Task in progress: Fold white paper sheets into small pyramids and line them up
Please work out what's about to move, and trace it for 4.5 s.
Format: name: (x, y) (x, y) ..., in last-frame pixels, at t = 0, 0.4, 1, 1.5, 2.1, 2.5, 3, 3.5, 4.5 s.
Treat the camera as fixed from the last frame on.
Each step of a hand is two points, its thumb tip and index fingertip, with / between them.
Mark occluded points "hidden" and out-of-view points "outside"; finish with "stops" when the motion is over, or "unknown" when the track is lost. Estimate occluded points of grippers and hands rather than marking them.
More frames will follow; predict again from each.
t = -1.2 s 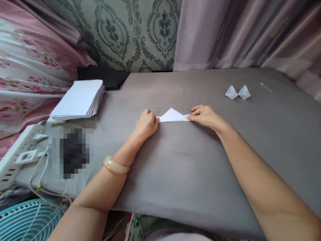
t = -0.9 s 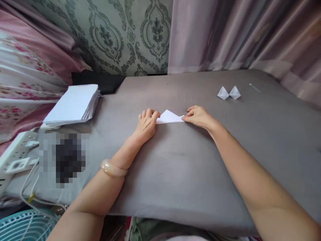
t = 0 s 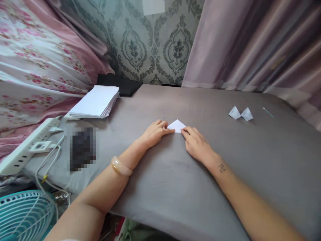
folded white paper sheet: (177, 127) (177, 127) (177, 128) (203, 128) (197, 141) (189, 142) (192, 146) stops
left hand: (164, 132)/(175, 131) (161, 137)/(164, 136) (167, 130)/(167, 132) (186, 136)/(184, 138) (197, 128)/(197, 128) (192, 133)/(191, 130) (194, 135)/(193, 132) (194, 137)/(194, 134) (194, 135)/(193, 130)
right hand: (188, 138)/(179, 132) (190, 137)/(191, 135) (196, 131)/(192, 129) (210, 125)/(204, 121) (203, 135)/(209, 127) (196, 139)/(201, 137) (196, 139)/(205, 131) (197, 137)/(200, 137) (201, 137)/(198, 130)

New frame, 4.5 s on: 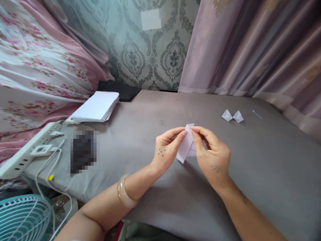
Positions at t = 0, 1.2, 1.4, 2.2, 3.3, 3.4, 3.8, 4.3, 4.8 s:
folded white paper sheet: (187, 145) (186, 147) (185, 147) (183, 151) (183, 151) (183, 151) (179, 150) (186, 153) (183, 152)
left hand: (188, 133)/(188, 130) (189, 135)/(191, 130) (189, 134)/(192, 130) (186, 130)/(187, 129) (186, 131)/(184, 135) (185, 131)/(184, 134) (182, 129)/(184, 132) (186, 131)/(185, 133) (185, 131)/(183, 134)
right hand: (195, 135)/(191, 129) (191, 133)/(187, 135) (191, 134)/(188, 137) (186, 136)/(191, 132) (186, 137)/(184, 132) (186, 137)/(183, 131) (191, 144)/(180, 126) (196, 133)/(186, 130) (184, 135)/(182, 134)

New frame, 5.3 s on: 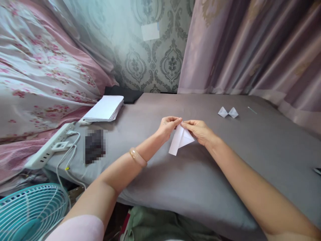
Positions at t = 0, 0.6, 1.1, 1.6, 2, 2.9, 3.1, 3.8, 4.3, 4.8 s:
folded white paper sheet: (181, 138) (190, 140) (181, 115) (191, 128) (192, 127) (176, 131) (175, 130) (177, 132) (178, 133) (181, 134)
left hand: (185, 118)/(182, 122) (182, 128)/(188, 124) (178, 128)/(179, 131) (181, 139)/(181, 141) (184, 138)/(183, 141) (175, 116)/(174, 119) (174, 116)/(174, 118) (178, 119)/(178, 116) (180, 120)/(180, 116) (182, 121)/(183, 117)
right hand: (180, 123)/(181, 125) (185, 127)/(186, 129) (201, 114)/(186, 121) (191, 123)/(190, 123) (192, 121)/(190, 121) (179, 124)/(183, 119) (180, 126)/(180, 122) (182, 125)/(177, 116) (182, 121)/(179, 117) (184, 119)/(182, 116)

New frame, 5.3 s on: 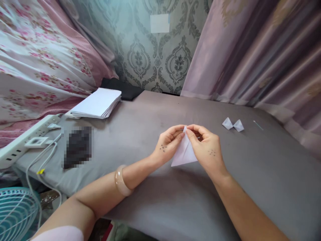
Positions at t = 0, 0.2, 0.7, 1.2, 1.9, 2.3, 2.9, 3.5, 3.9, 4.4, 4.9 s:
folded white paper sheet: (185, 150) (185, 151) (185, 150) (184, 151) (180, 149) (182, 148) (179, 148) (174, 152) (173, 152) (177, 151) (179, 157)
left hand: (186, 134)/(187, 128) (187, 135)/(188, 129) (186, 131)/(186, 131) (186, 130)/(186, 131) (183, 127)/(183, 129) (183, 128)/(182, 130) (182, 129)/(180, 132) (181, 129)/(179, 130) (181, 129)/(182, 129) (183, 131)/(180, 132) (186, 134)/(181, 137)
right hand: (187, 129)/(185, 129) (189, 130)/(186, 130) (188, 130)/(184, 131) (187, 131)/(184, 133) (182, 132)/(183, 128) (182, 132)/(183, 127) (181, 133)/(181, 128) (183, 139)/(177, 125) (183, 145)/(180, 126) (184, 131)/(178, 133) (182, 137)/(180, 141)

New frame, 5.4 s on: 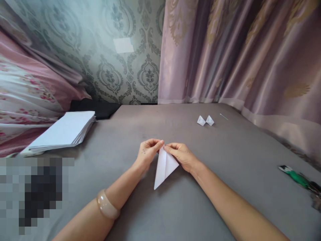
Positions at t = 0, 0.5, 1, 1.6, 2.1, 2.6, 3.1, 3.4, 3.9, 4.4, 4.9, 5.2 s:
folded white paper sheet: (165, 165) (167, 160) (169, 151) (157, 137) (162, 144) (160, 145) (161, 144) (162, 146) (163, 145) (164, 151) stops
left hand: (166, 141)/(163, 145) (164, 139)/(164, 142) (167, 145)/(167, 146) (156, 144)/(158, 143) (158, 143)/(157, 138) (158, 147)/(161, 136) (158, 139)/(159, 136) (159, 140)/(160, 137) (160, 140)/(161, 140) (159, 147)/(160, 149) (153, 148)/(157, 148) (154, 147)/(157, 149)
right hand: (163, 146)/(162, 150) (166, 143)/(166, 146) (169, 138)/(169, 141) (159, 146)/(167, 131) (168, 144)/(165, 137) (169, 148)/(162, 135) (173, 149)/(167, 133) (168, 141)/(167, 141) (168, 142)/(167, 143) (171, 147)/(169, 147) (169, 150)/(169, 147) (166, 151)/(167, 151)

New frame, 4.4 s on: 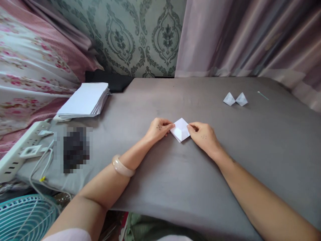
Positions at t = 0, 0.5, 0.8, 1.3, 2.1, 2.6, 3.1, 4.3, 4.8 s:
left hand: (176, 125)/(176, 128) (169, 126)/(173, 126) (170, 126)/(172, 128) (169, 126)/(171, 126) (171, 127)/(171, 125) (162, 138)/(176, 135) (169, 137)/(172, 137) (171, 138)/(176, 133) (174, 132)/(174, 133)
right hand: (189, 126)/(187, 127) (187, 129)/(186, 127) (183, 130)/(184, 131) (181, 133)/(184, 131) (185, 138)/(175, 138) (187, 143)/(174, 137) (190, 147)/(176, 144) (194, 145)/(180, 135) (184, 137)/(181, 132)

